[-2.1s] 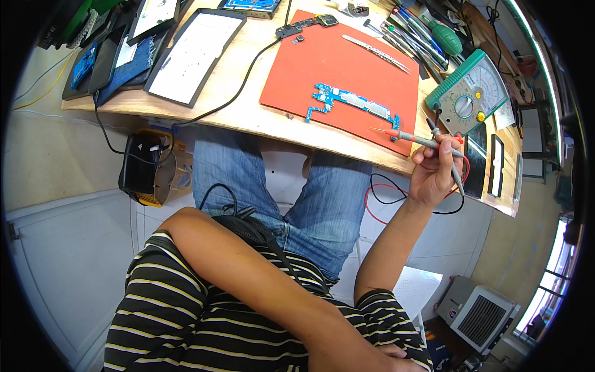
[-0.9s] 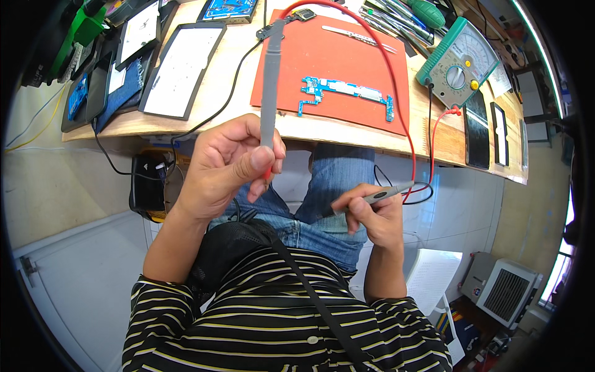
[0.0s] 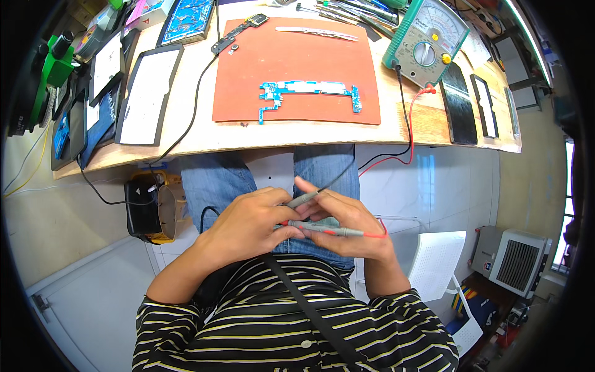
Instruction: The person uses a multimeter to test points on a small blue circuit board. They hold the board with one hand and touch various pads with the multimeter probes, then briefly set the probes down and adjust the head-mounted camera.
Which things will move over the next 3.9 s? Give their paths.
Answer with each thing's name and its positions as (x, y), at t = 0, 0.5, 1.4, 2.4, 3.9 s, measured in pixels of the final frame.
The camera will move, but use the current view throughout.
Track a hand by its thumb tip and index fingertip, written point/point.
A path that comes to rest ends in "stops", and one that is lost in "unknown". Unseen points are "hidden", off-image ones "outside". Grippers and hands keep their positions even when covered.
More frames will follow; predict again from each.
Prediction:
grey multimeter probe with red tip and red lead: (327, 230) (359, 212) (407, 102) stops
grey multimeter probe with black tip and black lead: (299, 201) (281, 162) (192, 98) (189, 95) (196, 96)
left hand: (295, 238)/(295, 220) (278, 206)/(283, 174) (192, 99)/(188, 81) (222, 96)/(211, 78) (242, 99)/(224, 86)
right hand: (311, 234)/(300, 183) (367, 214)/(349, 205) (386, 78)/(395, 88) (383, 79)/(395, 92) (383, 80)/(396, 93)

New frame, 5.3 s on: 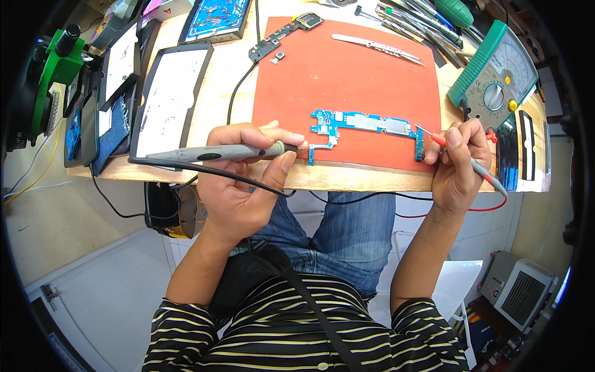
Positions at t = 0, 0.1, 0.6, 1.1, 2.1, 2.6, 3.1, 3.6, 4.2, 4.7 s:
grey multimeter probe with red tip and red lead: (465, 158) (465, 157) (466, 158) (468, 159) (467, 158) (467, 157) (467, 157) (465, 162) (399, 179) (398, 178)
grey multimeter probe with black tip and black lead: (228, 153) (227, 151) (224, 144) (234, 122) (263, 81) (267, 82) (266, 79) (264, 76) (271, 74) (269, 78)
left hand: (290, 160)/(268, 138) (289, 157)/(265, 135) (286, 156)/(271, 133) (288, 130)/(291, 116) (313, 102)/(315, 89) (321, 106)/(324, 96) unknown
right hand: (452, 128)/(460, 144) (452, 128)/(461, 144) (451, 126)/(460, 144) (454, 128)/(461, 144) (456, 126)/(460, 144) (454, 126)/(462, 144) (455, 125)/(462, 144) (451, 128)/(460, 147) (352, 149)/(376, 159) (354, 146)/(377, 158)

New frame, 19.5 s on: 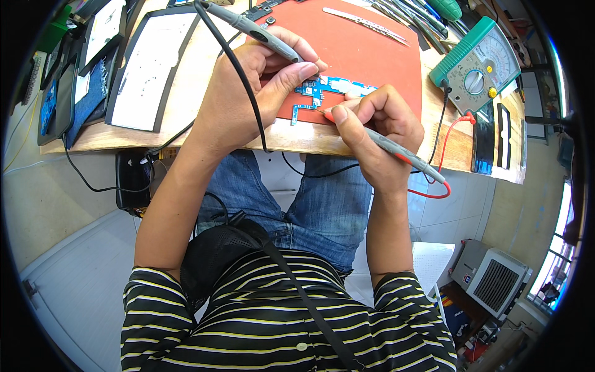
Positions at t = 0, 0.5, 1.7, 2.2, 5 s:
right hand: (337, 109)/(361, 123) (337, 110)/(362, 124) (331, 115)/(351, 121) (329, 117)/(348, 120) (347, 105)/(365, 119)

